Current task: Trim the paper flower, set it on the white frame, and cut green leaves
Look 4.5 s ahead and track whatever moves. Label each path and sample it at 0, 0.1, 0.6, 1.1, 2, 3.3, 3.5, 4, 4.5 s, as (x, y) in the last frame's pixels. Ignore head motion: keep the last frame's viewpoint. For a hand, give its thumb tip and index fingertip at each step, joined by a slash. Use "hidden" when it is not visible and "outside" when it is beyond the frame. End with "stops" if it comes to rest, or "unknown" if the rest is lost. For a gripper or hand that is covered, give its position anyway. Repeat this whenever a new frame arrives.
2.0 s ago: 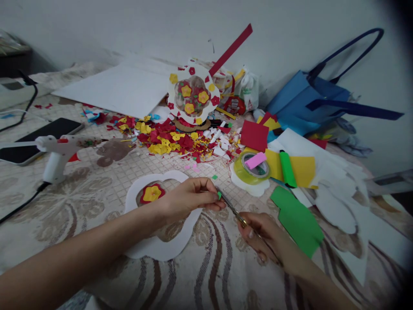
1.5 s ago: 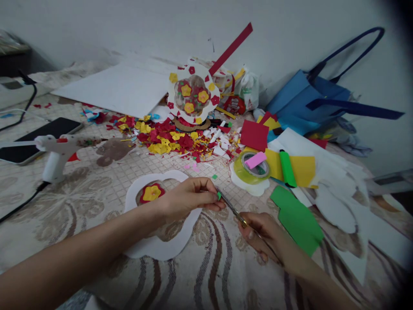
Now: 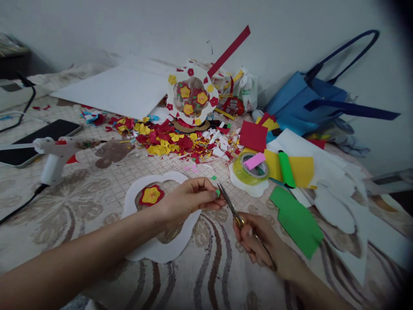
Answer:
gold-handled scissors: (237, 219) (237, 218) (236, 219) (236, 219) (232, 219) (231, 216) stops
right hand: (240, 225)/(244, 243) (237, 223)/(242, 242) (233, 226)/(240, 242) (232, 226)/(241, 240) (233, 226)/(237, 243) (230, 221)/(233, 237) (229, 222)/(232, 239) (229, 223)/(232, 239) (225, 223)/(227, 236)

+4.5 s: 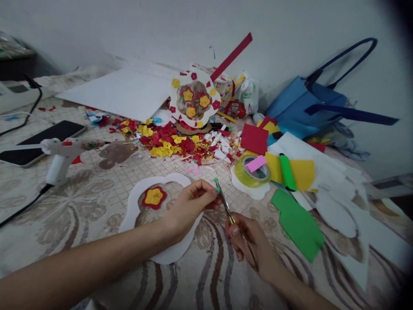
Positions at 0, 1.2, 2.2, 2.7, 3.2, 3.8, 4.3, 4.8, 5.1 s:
gold-handled scissors: (230, 219) (239, 220) (239, 221) (240, 220) (241, 222) (242, 222) (242, 221) (243, 218) (246, 211)
small green paper leaf: (217, 190) (220, 193) (220, 193) (221, 194) (221, 195) (221, 195) (221, 195) (222, 195) (225, 205)
left hand: (221, 191)/(214, 195) (223, 194)/(217, 197) (222, 194)/(217, 197) (224, 194)/(216, 196) (226, 196)/(218, 197) (226, 197)/(217, 198) (226, 196)/(217, 196) (226, 197)/(217, 199) (229, 208)/(221, 208)
right hand: (228, 225)/(229, 238) (236, 229)/(245, 244) (237, 229)/(246, 244) (235, 224)/(245, 241) (240, 228)/(248, 244) (238, 231)/(249, 245) (237, 227)/(247, 242) (242, 223)/(245, 239) (231, 223)/(235, 225)

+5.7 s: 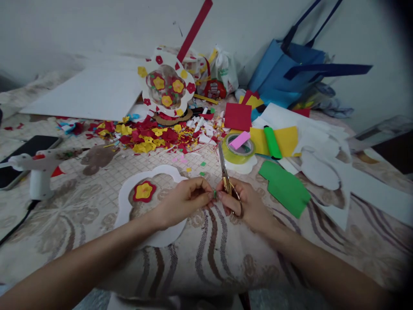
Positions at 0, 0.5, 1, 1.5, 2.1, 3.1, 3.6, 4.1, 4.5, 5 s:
gold-handled scissors: (226, 182) (224, 186) (227, 185) (224, 187) (225, 186) (220, 196) stops
small green paper leaf: (215, 195) (216, 200) (213, 196) (213, 198) (213, 197) (203, 175) stops
left hand: (215, 195)/(213, 198) (215, 200)/(216, 200) (212, 198)/(212, 196) (213, 197)/(212, 194) (214, 190)/(212, 192) (205, 176)/(199, 179) stops
right hand: (216, 194)/(217, 195) (217, 200)/(220, 202) (215, 197)/(217, 197) (215, 200)/(216, 200) (217, 200)/(219, 200) (219, 203)/(226, 215) (213, 204)/(225, 215) stops

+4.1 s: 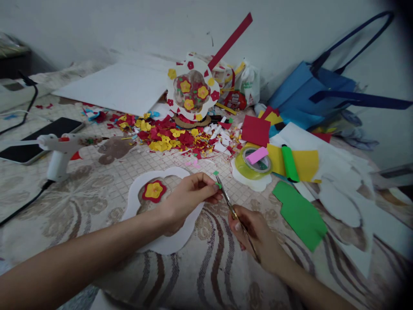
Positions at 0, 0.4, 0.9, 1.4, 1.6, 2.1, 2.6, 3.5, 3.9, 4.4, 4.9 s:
gold-handled scissors: (234, 213) (234, 212) (235, 212) (235, 213) (235, 214) (236, 215) (236, 216) (236, 215) (234, 213) (245, 202) (242, 200)
small green paper leaf: (219, 186) (219, 185) (219, 186) (218, 186) (219, 187) (219, 189) (218, 189) (218, 189) (219, 186) (227, 203) (224, 196)
left hand: (221, 187)/(215, 190) (221, 186)/(214, 188) (221, 186)/(215, 189) (223, 188)/(215, 189) (223, 189)/(214, 188) (224, 190)/(214, 190) (223, 191)/(214, 190) (223, 190)/(213, 189) (223, 186)/(215, 188) (228, 207)/(224, 206) (225, 198)/(220, 200)
right hand: (228, 221)/(235, 232) (228, 219)/(234, 231) (229, 220)/(238, 233) (228, 221)/(240, 236) (231, 220)/(238, 235) (237, 221)/(239, 237) (234, 224)/(242, 238) (231, 221)/(241, 237) (236, 220)/(235, 234) (229, 210)/(230, 211) (237, 203)/(232, 217)

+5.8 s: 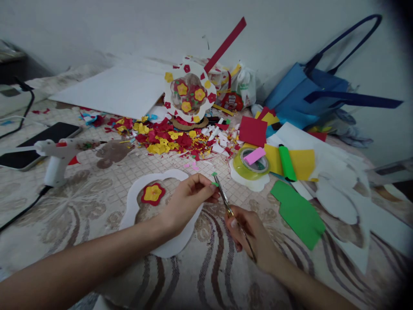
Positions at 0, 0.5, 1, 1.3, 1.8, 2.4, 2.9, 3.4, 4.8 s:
right hand: (226, 218)/(229, 231) (225, 217)/(229, 231) (226, 218)/(230, 232) (225, 218)/(231, 232) (232, 218)/(235, 234) (231, 219)/(235, 235) (231, 219)/(236, 236) (231, 220)/(236, 236) (233, 220)/(233, 234)

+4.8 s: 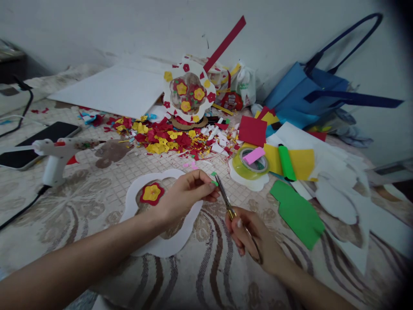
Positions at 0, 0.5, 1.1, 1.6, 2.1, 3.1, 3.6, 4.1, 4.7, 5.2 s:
gold-handled scissors: (230, 212) (228, 211) (227, 211) (227, 211) (227, 211) (227, 211) (228, 210) (250, 198) (249, 201) (251, 202)
left hand: (219, 186)/(211, 188) (217, 184)/(210, 187) (216, 184)/(210, 187) (215, 184)/(210, 188) (215, 184)/(209, 187) (215, 184)/(209, 187) (216, 185)/(209, 187) (214, 181)/(210, 185) (201, 180)/(202, 187) (204, 173)/(206, 178)
right hand: (231, 220)/(232, 234) (226, 217)/(229, 233) (224, 218)/(228, 232) (224, 218)/(228, 233) (223, 217)/(230, 232) (221, 217)/(228, 232) (226, 215)/(230, 231) (248, 208)/(257, 209) (244, 207)/(253, 214) (246, 207)/(255, 215)

